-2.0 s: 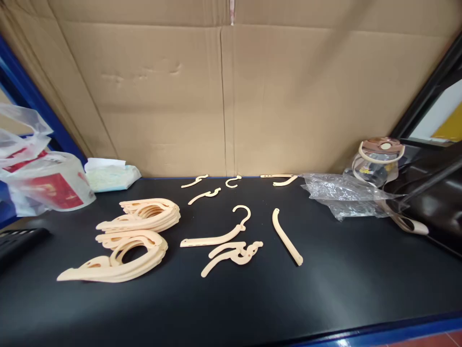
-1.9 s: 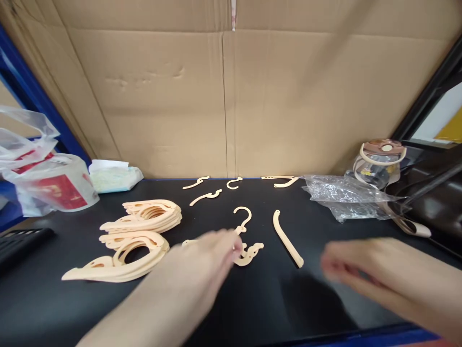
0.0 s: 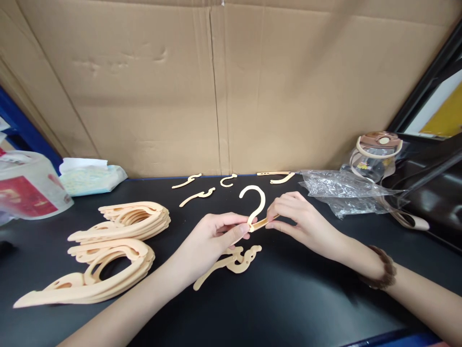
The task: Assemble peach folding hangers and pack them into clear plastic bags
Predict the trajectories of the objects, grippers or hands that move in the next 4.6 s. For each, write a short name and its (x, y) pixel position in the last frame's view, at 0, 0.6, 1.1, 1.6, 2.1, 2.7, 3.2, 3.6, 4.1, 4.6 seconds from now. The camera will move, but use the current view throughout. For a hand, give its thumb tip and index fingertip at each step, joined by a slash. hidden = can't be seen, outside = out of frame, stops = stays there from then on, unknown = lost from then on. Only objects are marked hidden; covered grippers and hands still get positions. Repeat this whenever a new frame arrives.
peach hanger body with hook: (242, 228) (243, 234) (240, 233) (236, 230) (233, 227) (242, 206) (259, 205) (262, 216) (271, 206) (265, 216)
curved peach hanger arm: (271, 220) (273, 224) (273, 225) (270, 224) (269, 228) (281, 204) (302, 193) (338, 232) (345, 231) (344, 231)
peach hanger end piece with clip: (232, 251) (232, 251) (232, 251) (232, 251) (232, 251) (232, 251) (232, 251) (236, 250) (240, 250) (229, 225)
left hand: (252, 226)/(259, 227) (256, 236)/(257, 239) (257, 235)/(259, 236) (253, 232)/(255, 234) (248, 225)/(252, 225) (239, 217)/(243, 202) (241, 222)/(245, 218) (248, 235)/(241, 206) (253, 257)/(247, 252) (249, 227)/(231, 229)
right hand: (267, 223)/(271, 226) (271, 226)/(273, 231) (270, 227)/(275, 230) (266, 227)/(273, 229) (261, 229)/(269, 231) (275, 202)/(282, 203) (274, 213)/(270, 192) (273, 216)/(260, 207) (271, 210)/(267, 204) (269, 223)/(261, 212)

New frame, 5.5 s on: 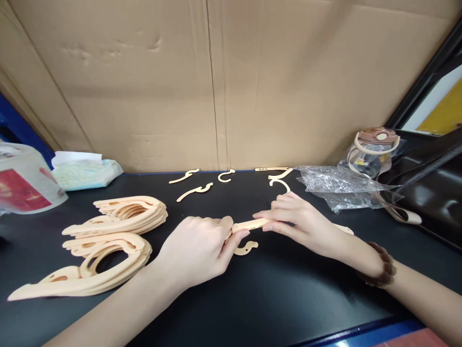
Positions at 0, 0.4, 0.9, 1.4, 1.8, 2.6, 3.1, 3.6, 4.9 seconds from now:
peach hanger body with hook: (258, 223) (265, 211) (265, 202) (266, 210) (266, 207) (245, 210) (219, 245) (180, 211) (156, 204)
curved peach hanger arm: (338, 227) (336, 221) (313, 213) (290, 206) (293, 205) (278, 213) (278, 228) (253, 213) (224, 206)
peach hanger end piece with clip: (230, 231) (229, 222) (224, 180) (252, 204) (246, 211) (230, 186) (200, 215) (158, 184) (147, 166)
left hand: (241, 230)/(220, 244) (233, 219)/(229, 222) (223, 206)/(240, 207) (239, 229)/(254, 204) (237, 224)/(258, 214) (234, 195)/(237, 190) (268, 236)/(270, 230) (228, 202)/(239, 216) (209, 205)/(225, 202)
right hand: (265, 227)/(254, 220) (264, 216)/(261, 207) (273, 202)/(274, 193) (266, 212)/(271, 176) (269, 207)/(279, 168) (267, 221)/(256, 197) (258, 244)/(244, 224) (268, 214)/(263, 200) (259, 247)/(252, 234)

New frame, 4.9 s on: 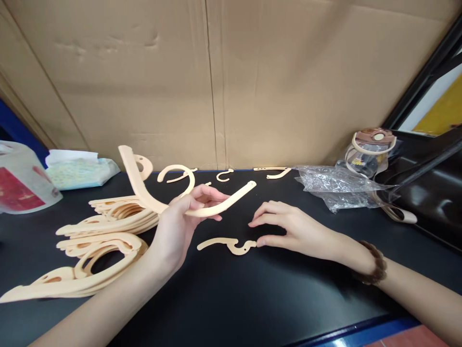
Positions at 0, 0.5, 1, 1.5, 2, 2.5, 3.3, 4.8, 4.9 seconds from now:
peach hanger body with hook: (153, 204) (149, 205) (150, 207) (154, 207) (162, 208) (161, 209) (159, 211) (163, 213) (164, 212)
curved peach hanger arm: (222, 206) (224, 208) (226, 212) (230, 214) (235, 222) (237, 221) (237, 229) (234, 244) (233, 243)
peach hanger end piece with clip: (143, 166) (136, 171) (138, 173) (146, 171) (155, 170) (149, 172) (141, 168) (146, 163) (146, 162)
peach hanger end piece with clip: (231, 244) (245, 236) (286, 211) (282, 208) (275, 205) (269, 204) (270, 216) (270, 238) (272, 238)
left hand: (206, 205)/(223, 202) (205, 209)/(220, 207) (207, 210)/(223, 209) (211, 211)/(227, 213) (217, 215)/(232, 218) (219, 213)/(233, 218) stops
right hand: (257, 247)/(250, 234) (260, 218)/(256, 220) (272, 191)/(266, 193) (273, 193)/(267, 201) (265, 206)/(270, 217) (266, 207)/(273, 211) (265, 223)/(278, 226) (260, 249)/(270, 252) (260, 251)/(269, 251)

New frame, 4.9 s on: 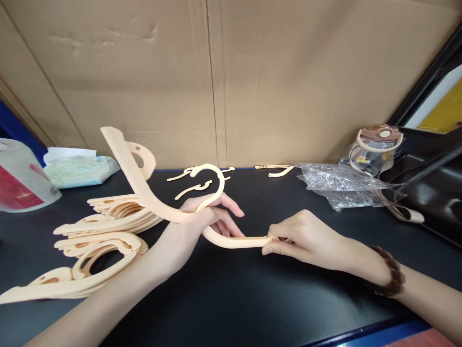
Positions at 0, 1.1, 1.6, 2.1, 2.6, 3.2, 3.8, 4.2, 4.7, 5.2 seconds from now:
peach hanger body with hook: (163, 211) (178, 217) (181, 217) (200, 230) (226, 230) (221, 222) (238, 222) (246, 227) (250, 255) (282, 292)
curved peach hanger arm: (235, 243) (257, 236) (253, 227) (269, 225) (249, 222) (238, 218) (236, 212) (243, 214) (275, 230) (281, 236)
peach hanger end piece with clip: (143, 158) (157, 184) (160, 183) (182, 189) (240, 193) (231, 187) (231, 205) (232, 218) (239, 219) (243, 328)
peach hanger end piece with clip: (276, 238) (260, 211) (270, 214) (276, 201) (258, 196) (247, 194) (236, 193) (227, 193) (261, 208) (263, 213)
left hand: (224, 213)/(238, 217) (245, 201)/(250, 218) (247, 201)/(252, 208) (265, 240)/(266, 223) (268, 265)/(269, 238) (225, 189)/(252, 212) (241, 204)/(241, 204) (254, 233)/(244, 199) (250, 220)/(237, 187) (283, 320)/(278, 208)
right hand: (263, 251)/(272, 251) (270, 204)/(264, 201) (263, 227)/(257, 210) (273, 219)/(271, 198) (273, 243)/(254, 203) (270, 233)/(253, 201) (262, 239)/(249, 204) (264, 250)/(249, 206) (267, 252)/(255, 224) (262, 225)/(253, 209)

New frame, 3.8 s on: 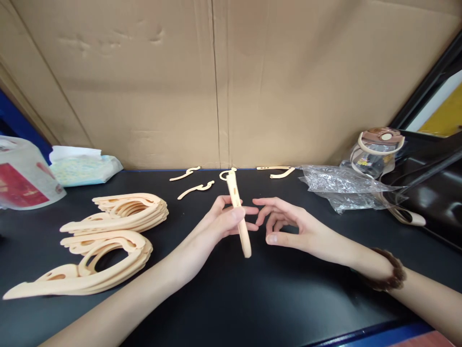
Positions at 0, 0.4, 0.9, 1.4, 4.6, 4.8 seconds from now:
peach hanger body with hook: (241, 222) (249, 227) (253, 254) (284, 291) (100, 272) (100, 272)
curved peach hanger arm: (240, 212) (246, 214) (278, 230) (283, 236) hidden hidden
peach hanger end piece with clip: (236, 205) (236, 217) (242, 219) (247, 326) hidden hidden
peach hanger end piece with clip: (240, 193) (232, 193) (264, 208) (266, 214) hidden hidden
left hand: (246, 203)/(245, 204) (259, 232)/(248, 199) (254, 220)/(241, 188) (286, 319)/(282, 208) unknown
right hand: (265, 238)/(252, 204) (267, 249)/(252, 207) (270, 252)/(257, 224) (264, 225)/(255, 209) (262, 233)/(253, 233) (259, 216)/(253, 206)

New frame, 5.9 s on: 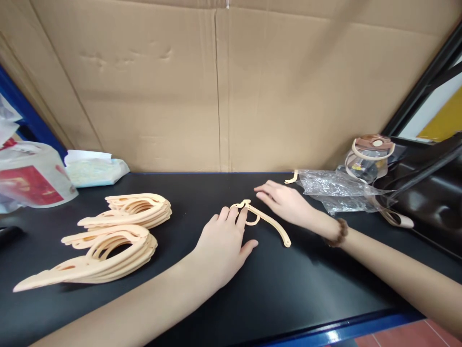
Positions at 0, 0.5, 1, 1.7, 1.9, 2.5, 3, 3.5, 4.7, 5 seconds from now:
peach hanger end piece with clip: (238, 205) (238, 205) (234, 209) (235, 217) (234, 214) (224, 207) (232, 212) (230, 215) stops
peach hanger end piece with clip: (215, 210) (231, 226) (226, 229) (223, 240) stops
peach hanger hook: (250, 216) (250, 216) (250, 216) (250, 216) (250, 216) (244, 213) (249, 215) (240, 209) (232, 197) (239, 202)
curved peach hanger arm: (272, 221) (272, 221) (272, 221) (272, 221) (268, 228) (265, 218) (263, 228) (260, 231) (260, 235) (260, 235)
curved peach hanger arm: (293, 179) (283, 182) (282, 207) (263, 229) (264, 229) (261, 221) (258, 231) (254, 233) (246, 242) (246, 242)
clear plastic bag: (336, 184) (317, 180) (302, 181) stops
left hand: (254, 240)/(247, 213) (239, 225)/(243, 218) (223, 235)/(234, 210) (230, 215)/(238, 213) (232, 212)/(236, 210) (230, 203)/(227, 201) (249, 228)/(245, 226) (242, 215)/(241, 219) (225, 194)/(222, 198) (234, 199)/(228, 202)
right hand: (260, 193)/(256, 191) (287, 189)/(282, 192) (273, 199)/(274, 197) (254, 230)/(251, 208) (260, 227)/(249, 211) (255, 211)/(248, 206) (252, 217)/(246, 212) (251, 226)/(244, 211) (251, 231)/(243, 221) (251, 221)/(243, 209)

